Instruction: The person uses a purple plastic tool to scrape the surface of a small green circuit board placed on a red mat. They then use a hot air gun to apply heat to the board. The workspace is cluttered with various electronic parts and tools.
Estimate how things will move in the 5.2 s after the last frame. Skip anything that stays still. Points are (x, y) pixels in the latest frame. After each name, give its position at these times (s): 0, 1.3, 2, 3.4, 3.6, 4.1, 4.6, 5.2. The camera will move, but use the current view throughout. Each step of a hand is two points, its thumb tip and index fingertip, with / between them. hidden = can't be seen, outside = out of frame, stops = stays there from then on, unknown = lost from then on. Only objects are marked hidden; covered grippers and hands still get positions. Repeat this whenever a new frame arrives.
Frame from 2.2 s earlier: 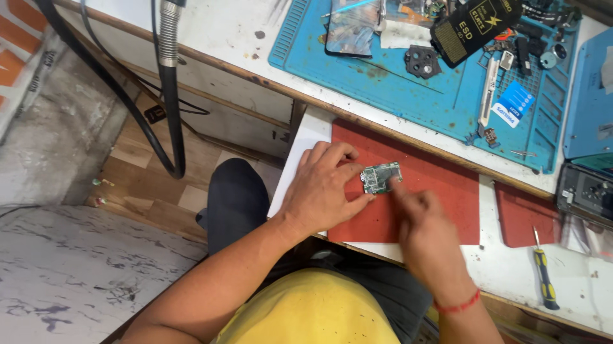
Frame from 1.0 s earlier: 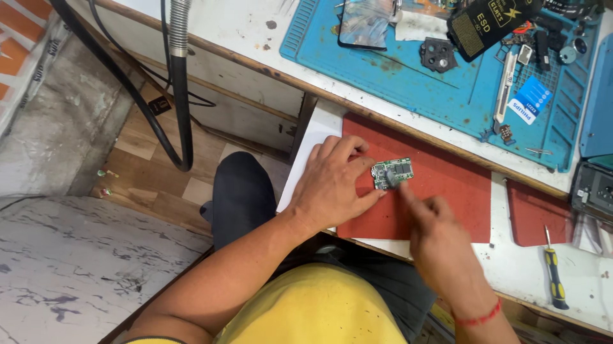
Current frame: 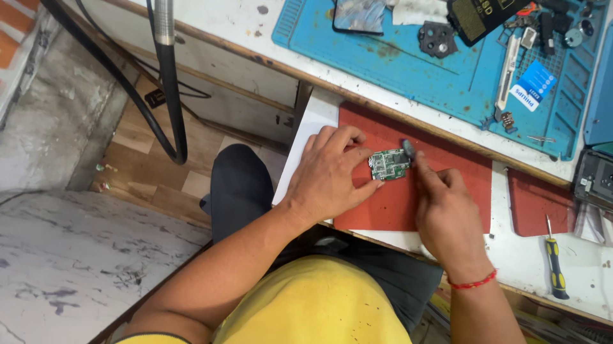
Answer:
purple toothbrush: (424, 167) (405, 177) (416, 180) (351, 208) (341, 203) (336, 166) (344, 179) (333, 167)
small green circuit board: (390, 164) (390, 162) (390, 163) (384, 153) (384, 153) (385, 153) (381, 153) (380, 156)
left hand: (378, 185)/(370, 156) (378, 185)/(372, 149) (378, 184)/(370, 153) (367, 195)/(355, 222) (346, 192)/(361, 193) (343, 181)/(350, 162) (331, 183)/(345, 165) (335, 182)/(343, 162)
right hand: (425, 189)/(418, 156) (411, 203)/(399, 155) (426, 206)/(413, 162) (386, 183)/(379, 173) (406, 165)/(389, 161) (392, 172)/(399, 141) (385, 171)/(395, 141) (390, 172)/(396, 142)

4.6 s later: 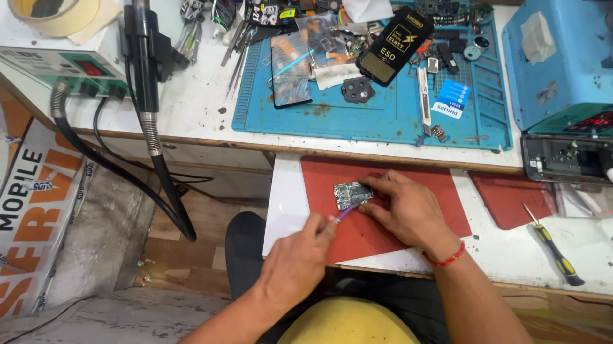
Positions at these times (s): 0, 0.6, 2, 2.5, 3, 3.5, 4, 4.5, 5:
purple toothbrush: (329, 225) (315, 216) (334, 216) (326, 216) (316, 227) (332, 237) (325, 241) (334, 237) (320, 233)
left hand: (318, 231)/(327, 211) (320, 229)/(324, 210) (332, 232)/(338, 206) (326, 232)/(337, 211) (315, 236)/(322, 217) (320, 251)/(329, 225) (321, 247)/(323, 234) (333, 248)/(332, 233) (323, 249)/(324, 231)
right hand: (361, 208)/(363, 181) (366, 208)/(364, 181) (366, 207)/(377, 169) (364, 209)/(376, 171) (365, 211)/(362, 183) (365, 216)/(353, 187) stops

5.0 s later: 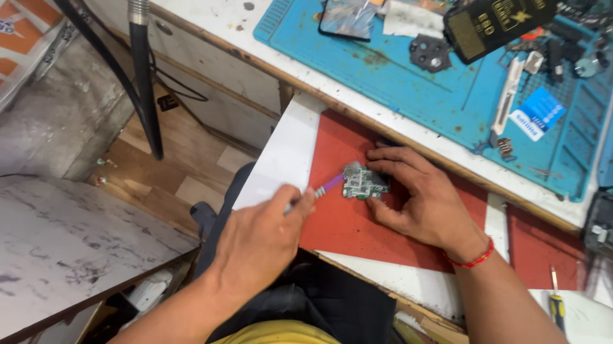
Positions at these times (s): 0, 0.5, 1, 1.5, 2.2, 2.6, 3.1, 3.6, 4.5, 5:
purple toothbrush: (307, 199) (303, 188) (318, 204) (318, 202) (309, 208) (303, 193) (311, 192) (323, 203) (305, 204) (303, 203)
small green circuit board: (366, 183) (365, 181) (365, 174) (365, 176) (359, 178) (360, 181) (363, 171) (377, 185) (370, 182) (361, 176)
left hand: (304, 218)/(313, 198) (300, 206)/(307, 191) (308, 213)/(318, 194) (305, 207)/(319, 190) (297, 210)/(312, 196) (302, 211)/(310, 196) (301, 209)/(316, 190) (308, 207)/(327, 190) (289, 179)/(296, 169) (299, 183)/(315, 166)
right hand: (372, 203)/(370, 166) (372, 200)/(370, 164) (372, 195)/(368, 157) (372, 197)/(368, 158) (369, 198)/(364, 161) (370, 199)/(363, 162) (373, 192)/(368, 154) (390, 206)/(382, 168) (382, 206)/(374, 166) (376, 197)/(368, 161)

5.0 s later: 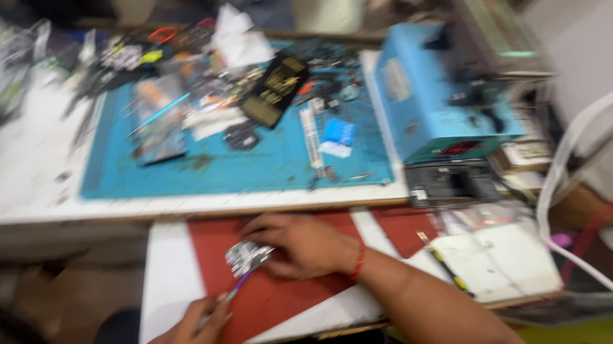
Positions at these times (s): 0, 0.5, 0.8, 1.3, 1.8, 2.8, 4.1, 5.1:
purple toothbrush: (222, 304) (198, 307) (191, 300) (196, 300) (199, 300) (210, 292) (271, 313) (269, 298)
small green circuit board: (249, 257) (240, 264) (241, 266) (241, 265) (239, 267) (239, 268) (236, 289) (242, 283)
left hand: (209, 290)/(216, 264) (196, 324)/(204, 297) (194, 320)/(203, 299) (202, 316)/(203, 297) (200, 315)/(204, 296) (207, 309)/(212, 285) outside/(265, 328) (242, 309)/(217, 288)
right hand: (269, 266)/(247, 242) (258, 274)/(239, 247) (260, 276)/(240, 247) (257, 275)/(238, 248) (262, 271)/(253, 241) (261, 261)/(257, 239) (272, 317)/(264, 294) (289, 310)/(264, 276)

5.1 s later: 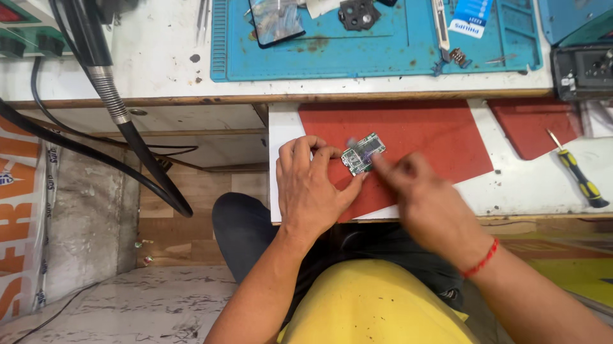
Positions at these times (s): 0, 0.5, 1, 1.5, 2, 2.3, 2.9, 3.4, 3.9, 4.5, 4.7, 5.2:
purple toothbrush: (385, 172) (380, 176) (387, 181) (397, 151) (396, 161) (384, 171) (405, 156) (390, 164) (394, 177) (406, 165) (407, 163) (401, 157)
left hand: (360, 178)/(337, 157) (361, 177)/(337, 155) (362, 180)/(334, 144) (363, 178)/(342, 153) (364, 179)/(343, 152) (362, 175)/(342, 151) (363, 176)/(341, 143) (365, 175)/(342, 144) (364, 184)/(340, 156) (366, 184)/(339, 161) stops
right hand: (405, 184)/(381, 151) (398, 194)/(373, 162) (414, 204)/(380, 169) (413, 188)/(382, 153) (415, 183)/(389, 149) (408, 188)/(380, 157) (428, 186)/(391, 153) (422, 176)/(384, 147) (424, 189)/(391, 154) (429, 192)/(397, 153) (424, 188)/(398, 151) (416, 181)/(386, 151)

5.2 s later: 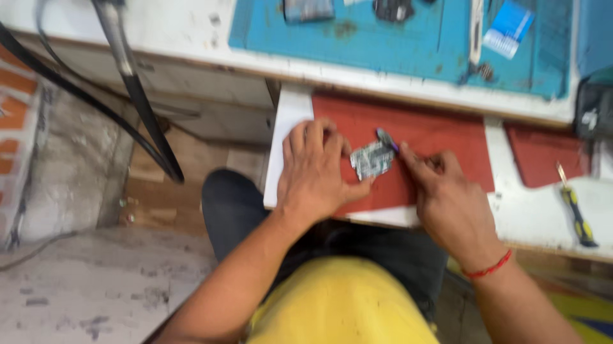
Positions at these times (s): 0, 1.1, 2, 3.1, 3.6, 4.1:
purple toothbrush: (410, 160) (408, 160) (391, 175) (389, 172) (396, 161) (400, 171)
small green circuit board: (373, 160) (372, 152) stops
left hand: (366, 184)/(345, 155) (367, 177)/(345, 152) (366, 177)/(346, 144) (368, 175)/(347, 153) (366, 168)/(347, 133) (365, 171)/(347, 127)

